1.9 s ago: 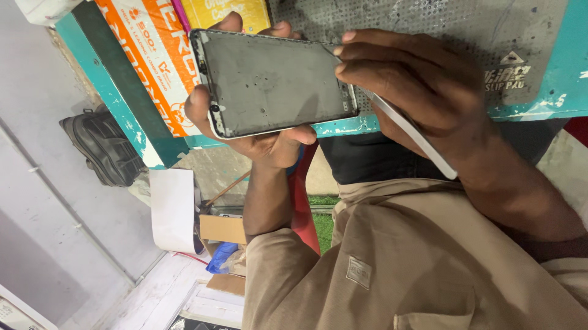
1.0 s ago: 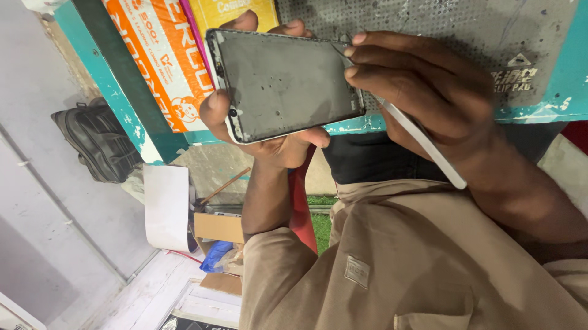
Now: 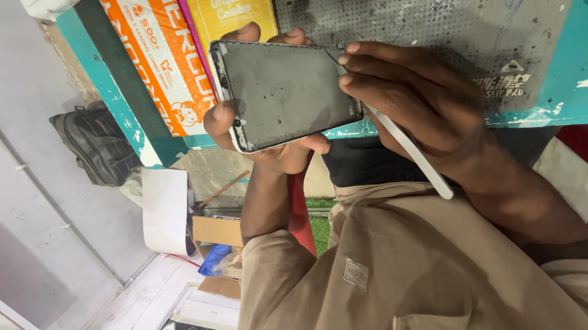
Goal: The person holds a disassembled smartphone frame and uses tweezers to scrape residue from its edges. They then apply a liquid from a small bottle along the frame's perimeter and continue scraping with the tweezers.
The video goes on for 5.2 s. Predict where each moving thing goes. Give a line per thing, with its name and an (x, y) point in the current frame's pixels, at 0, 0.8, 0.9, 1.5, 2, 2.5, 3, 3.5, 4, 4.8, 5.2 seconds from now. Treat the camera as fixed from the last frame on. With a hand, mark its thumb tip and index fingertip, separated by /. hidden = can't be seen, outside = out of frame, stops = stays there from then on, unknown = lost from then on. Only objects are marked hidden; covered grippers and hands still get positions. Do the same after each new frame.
smartphone frame: (287, 94) (287, 102) (289, 103) (272, 105) (252, 122) (231, 149) (263, 118) (264, 117) (265, 109) (225, 118) (234, 123)
metal tweezers: (390, 126) (385, 132) (388, 126) (462, 74) outside (344, 66) stops
green-handled brush: hidden hidden hidden outside outside (523, 33) (365, 160) (340, 187) (331, 182) (447, 103) (530, 39)
left hand: (221, 108)/(254, 46) (228, 121)/(252, 52) (232, 120)/(253, 53) (279, 156)/(205, 95) (264, 182)/(177, 121) (176, 162)/(215, 92) (202, 97)/(260, 69) (214, 88)/(272, 91) (210, 91)/(264, 61) (166, 128)/(207, 48) (178, 153)/(205, 43)
right hand: (360, 81)/(352, 77) (365, 90)/(352, 84) (369, 83)/(354, 73) (399, 64)/(413, 43) (398, 69)/(430, 1) (476, 43)/(501, 9) (360, 150)/(343, 155) (343, 169)/(330, 172) (346, 163)/(336, 164) (473, 89)/(458, 49) (507, 26)/outside

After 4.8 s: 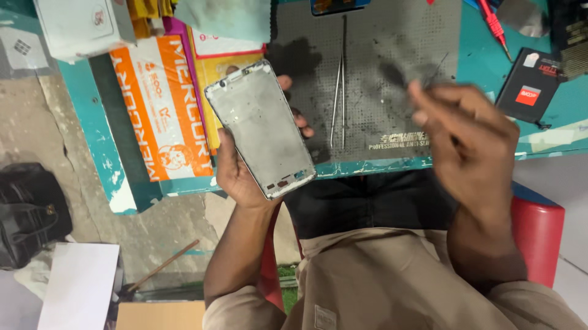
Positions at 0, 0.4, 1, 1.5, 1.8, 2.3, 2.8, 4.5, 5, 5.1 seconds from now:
smartphone frame: (261, 129) (274, 130) (286, 127) (282, 136) (286, 132) (314, 134) (296, 136) (296, 167) (309, 175) (311, 174)
metal tweezers: (336, 103) (336, 103) (336, 103) (336, 103) (346, 108) (410, 77) (413, 65) (413, 65) hidden hidden
green-handled brush: (432, 103) (466, 70) (454, 55) (454, 55) (454, 55) (454, 55) (454, 55) hidden hidden hidden
thin metal scalpel: (345, 82) (345, 82) (345, 82) (345, 82) (357, 93) (424, 72) (423, 62) (423, 62) hidden hidden
left hand: (215, 130)/(255, 80) (235, 142)/(254, 76) (264, 153)/(252, 77) (264, 152)/(209, 87) (245, 136)/(210, 82) (341, 202)/(237, 82) (339, 196)/(215, 95) (343, 232)/(230, 120) (351, 247)/(255, 142) (351, 248)/(261, 142)
right hand: (427, 117)/(421, 91) (438, 86)/(465, 48) (427, 83)/(414, 59) (403, 72)/(374, 63) (375, 88)/(345, 88) (406, 65)/(387, 62) (366, 170)/(329, 145) (389, 68)/(369, 43) (391, 51)/(360, 36) (394, 50)/(359, 33)

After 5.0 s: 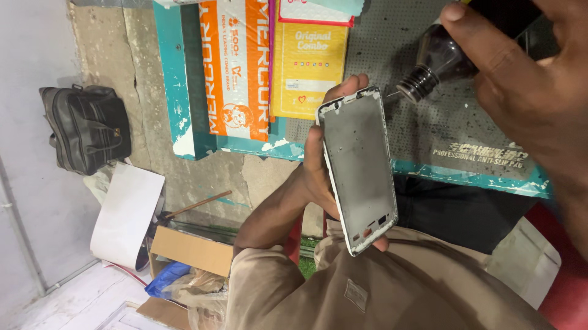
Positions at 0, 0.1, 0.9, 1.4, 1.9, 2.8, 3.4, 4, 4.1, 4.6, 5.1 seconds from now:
smartphone frame: (358, 169) (361, 169) (367, 168) (366, 167) (364, 166) (357, 162) (354, 159) stops
dark bottle with yellow label: (469, 39) (471, 35) (470, 43) (473, 43) (475, 45) (466, 57) (460, 68) (458, 72) (458, 73) (456, 78) (457, 81)
left hand: (382, 248)/(314, 127) (382, 249)/(320, 129) (386, 247)/(331, 131) (389, 243)/(332, 126) (389, 243)/(327, 130) (387, 240)/(317, 123) (386, 238)/(311, 123) (389, 237)/(308, 123) stops
right hand: (491, 46)/(460, 25) (496, 46)/(460, 21) (491, 51)/(454, 38) (487, 52)/(449, 40) (480, 51)/(446, 42) (473, 66)/(438, 55) (442, 87)/(421, 72) (441, 93)/(420, 82) (441, 94)/(419, 83) (432, 110)/(421, 98) (438, 105)/(419, 98)

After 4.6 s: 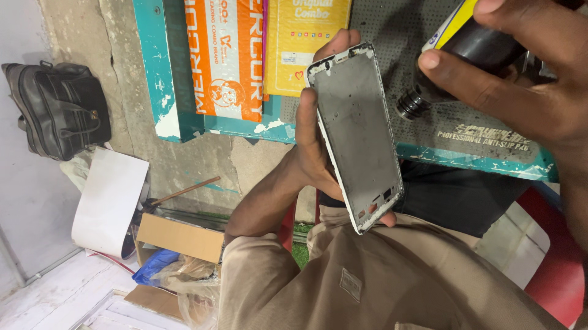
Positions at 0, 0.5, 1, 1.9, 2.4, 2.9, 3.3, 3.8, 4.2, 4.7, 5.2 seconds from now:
smartphone frame: (356, 137) (356, 135) (355, 134) (348, 125) (342, 124) (337, 122) (333, 119) (328, 117) (323, 115) (318, 113) (320, 110)
dark bottle with yellow label: (472, 46) (473, 49) (473, 50) (474, 53) (471, 57) (471, 61) (471, 65) (472, 68) (472, 71) (480, 69) (477, 70)
left hand: (395, 223)/(304, 95) (394, 223)/(303, 93) (395, 221)/(304, 92) (397, 208)/(286, 85) (396, 208)/(277, 87) (395, 205)/(268, 87) (397, 199)/(261, 87) (397, 195)/(252, 85) (398, 189)/(244, 89) (393, 181)/(233, 87) (393, 181)/(240, 82)
right hand: (442, 84)/(431, 69) (448, 79)/(429, 70) (448, 84)/(428, 75) (444, 88)/(423, 87) (445, 92)/(424, 98) (449, 91)/(427, 106) (448, 95)/(425, 110) (455, 101)/(427, 117) (456, 106)/(431, 121) (472, 104)/(444, 120) (465, 106)/(436, 123)

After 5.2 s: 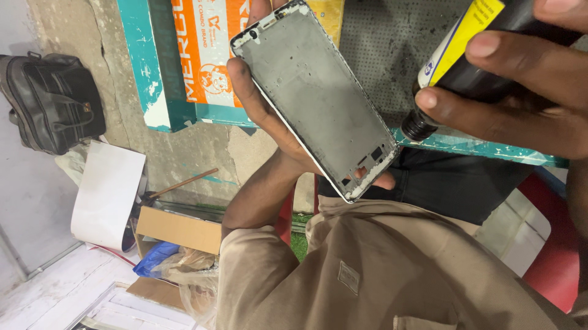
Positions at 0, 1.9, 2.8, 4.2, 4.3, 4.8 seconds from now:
smartphone frame: (314, 100) (389, 89) (384, 86) (381, 68) stops
thin metal scalpel: hidden (537, 45) hidden (458, 174) (459, 173) (454, 172)
left hand: (391, 174)/(227, 70) (412, 160)/(374, 21) (409, 157)/(352, 12) (405, 140)/outside (405, 140)/outside (408, 137)/outside
right hand: (468, 94)/(437, 112) (511, 1)/outside (544, 57)/(548, 54) (444, 164)/(450, 144) (443, 160)/(448, 144) (440, 159)/(441, 145)

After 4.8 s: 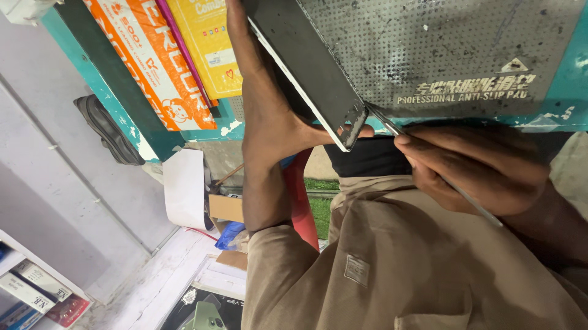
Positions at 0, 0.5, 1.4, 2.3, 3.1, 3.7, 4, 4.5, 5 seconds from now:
smartphone frame: (308, 68) (305, 65) (303, 57) (300, 57) (304, 66) stops
thin metal scalpel: (434, 165) (413, 154) (386, 117) (365, 94) (373, 121) (336, 83) (337, 80) (335, 78) (343, 80)
left hand: (371, 131)/(233, 4) (370, 129)/(229, 5) (370, 121)/(222, 6) (365, 116)/outside (365, 134)/(224, 3) (360, 130)/(226, 0) (361, 133)/(224, 6) (360, 131)/(230, 8) (361, 133)/(219, 7)
right hand: (414, 151)/(404, 140) (392, 149)/(388, 129) (368, 118)/(360, 91) (351, 98)/(340, 67) (346, 115)/(330, 79) (330, 81)/(312, 48) (324, 81)/(309, 44) (328, 81)/(311, 47) (321, 68)/(304, 34)

